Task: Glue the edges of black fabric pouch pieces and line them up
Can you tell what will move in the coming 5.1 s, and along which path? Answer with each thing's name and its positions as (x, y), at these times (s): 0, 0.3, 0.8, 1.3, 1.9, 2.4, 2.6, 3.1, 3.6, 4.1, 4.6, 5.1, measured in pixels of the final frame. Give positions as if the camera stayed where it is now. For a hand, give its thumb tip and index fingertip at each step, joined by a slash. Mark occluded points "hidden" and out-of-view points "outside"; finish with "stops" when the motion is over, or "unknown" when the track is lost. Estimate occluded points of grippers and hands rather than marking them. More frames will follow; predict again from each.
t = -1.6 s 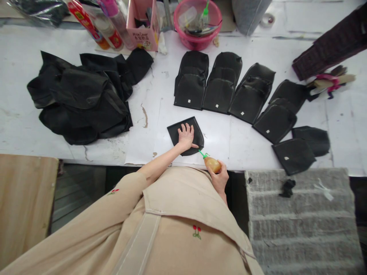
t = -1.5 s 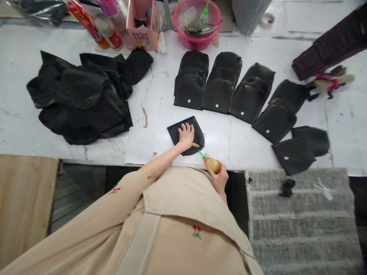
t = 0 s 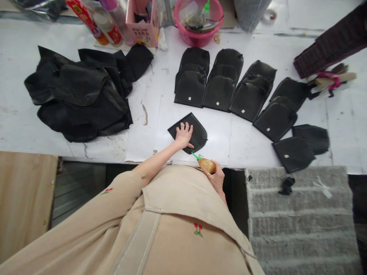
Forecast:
glue squeeze bottle with green nozzle: (207, 166) (207, 165) (208, 164) (218, 166) (215, 166) (217, 166) (216, 167) (213, 166) (210, 166) (204, 166) (195, 164) (192, 164)
right hand: (203, 168)/(210, 161) (203, 166)/(210, 160) (204, 167)/(211, 161) (214, 168)/(223, 163) (211, 167)/(220, 162) (214, 167)/(222, 163) (212, 167)/(221, 163) (209, 167)/(217, 163) (206, 167)/(215, 163) (200, 167)/(208, 162) (191, 167)/(199, 160) (188, 166)/(196, 160)

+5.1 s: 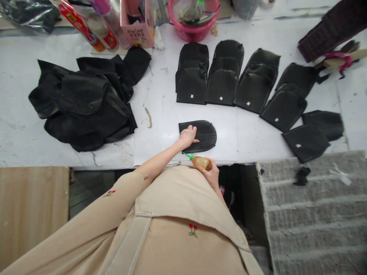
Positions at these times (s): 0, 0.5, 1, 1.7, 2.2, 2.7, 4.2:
glue squeeze bottle with green nozzle: (201, 163) (227, 166) (227, 164) (254, 170) (252, 162) (287, 176) (290, 181)
black fabric pouch piece: (197, 136) (196, 137) (196, 137) (196, 136) (206, 139) (250, 138) (273, 127)
left hand: (198, 141)/(194, 131) (197, 141)/(193, 132) (197, 140)/(192, 132) (183, 137)/(178, 133) (195, 141)/(188, 141) (242, 135)/(243, 126) (265, 138)/(264, 131)
right hand: (198, 166)/(204, 159) (226, 166)/(231, 166) (226, 164)/(231, 164) (263, 174)/(252, 165) (261, 165)/(253, 160) (298, 181)/(286, 174) (301, 187)/(289, 181)

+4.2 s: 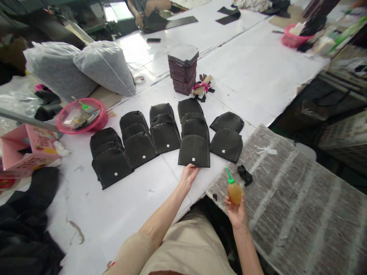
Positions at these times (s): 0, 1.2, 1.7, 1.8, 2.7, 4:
glue squeeze bottle with green nozzle: (234, 192) (243, 192) (244, 194) (242, 193) (243, 196) (172, 195)
black fabric pouch piece: (194, 151) (202, 152) (207, 159) (206, 163) (216, 168) (207, 174)
left hand: (195, 164)/(192, 158) (200, 163)/(198, 152) (202, 168)/(202, 160) (202, 171)/(201, 163) (211, 180)/(209, 173) (54, 252)/(41, 253)
right hand: (241, 194)/(235, 189) (252, 195)/(241, 188) (252, 197)/(242, 189) (251, 195)/(240, 188) (251, 199)/(241, 191) (175, 198)/(174, 189)

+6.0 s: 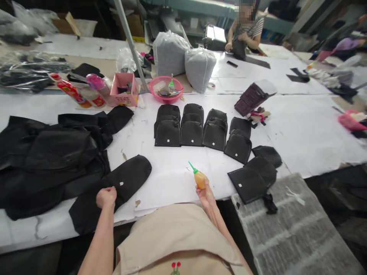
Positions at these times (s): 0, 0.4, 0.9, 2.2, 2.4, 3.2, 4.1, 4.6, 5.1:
glue squeeze bottle with green nozzle: (200, 179) (202, 179) (210, 180) (202, 171) (201, 170) (201, 170) (202, 176) (203, 183) (204, 189)
black fabric pouch piece: (126, 178) (126, 179) (141, 178) (177, 179) stops
left hand: (115, 188)/(112, 192) (109, 187)/(104, 191) (132, 170)/(131, 162) (185, 181)/(183, 166) (185, 181)/(183, 166) (185, 181)/(184, 166) (185, 181)/(184, 166) (185, 181)/(184, 166) (187, 184)/(183, 166)
right hand: (204, 178)/(201, 179) (207, 178)/(204, 179) (216, 179)/(210, 180) (199, 173)/(205, 167) (198, 171)/(203, 165) (198, 171)/(202, 165) (199, 176)/(203, 170) (200, 183)/(205, 176) (201, 189)/(206, 183)

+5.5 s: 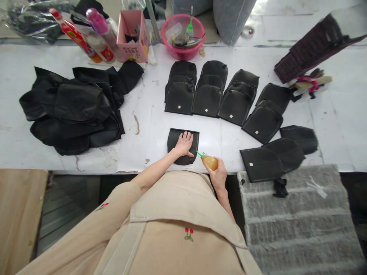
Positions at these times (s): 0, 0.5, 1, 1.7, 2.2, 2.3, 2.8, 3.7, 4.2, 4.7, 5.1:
glue squeeze bottle with green nozzle: (210, 163) (210, 167) (208, 171) (211, 172) (215, 169) (213, 169) (211, 169) stops
left hand: (193, 156)/(193, 135) (192, 156)/(193, 135) (192, 155)/(193, 135) (192, 155)/(192, 135) (196, 147)/(190, 129) (196, 147)/(190, 129) (190, 155)/(190, 133) unknown
right hand: (206, 162)/(213, 157) (205, 167)/(212, 162) (203, 172)/(211, 166) (207, 175)/(213, 168) (211, 171)/(218, 166) (210, 171)/(217, 166) (208, 171)/(216, 166) stops

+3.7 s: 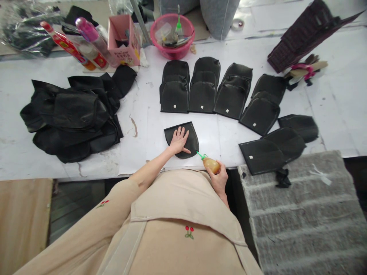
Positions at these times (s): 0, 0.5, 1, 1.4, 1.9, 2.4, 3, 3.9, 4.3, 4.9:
glue squeeze bottle with green nozzle: (212, 165) (211, 165) (210, 166) (209, 165) (211, 164) (210, 163) (209, 163) (206, 166) (203, 167) (207, 167)
right hand: (208, 167)/(216, 161) (207, 166)/(215, 161) (207, 167)/(215, 161) (205, 166)/(213, 160) (207, 165)/(215, 161) (205, 164)/(214, 160) (205, 164)/(213, 160) (201, 168)/(208, 162) (199, 169)/(206, 162) (203, 169)/(210, 162)

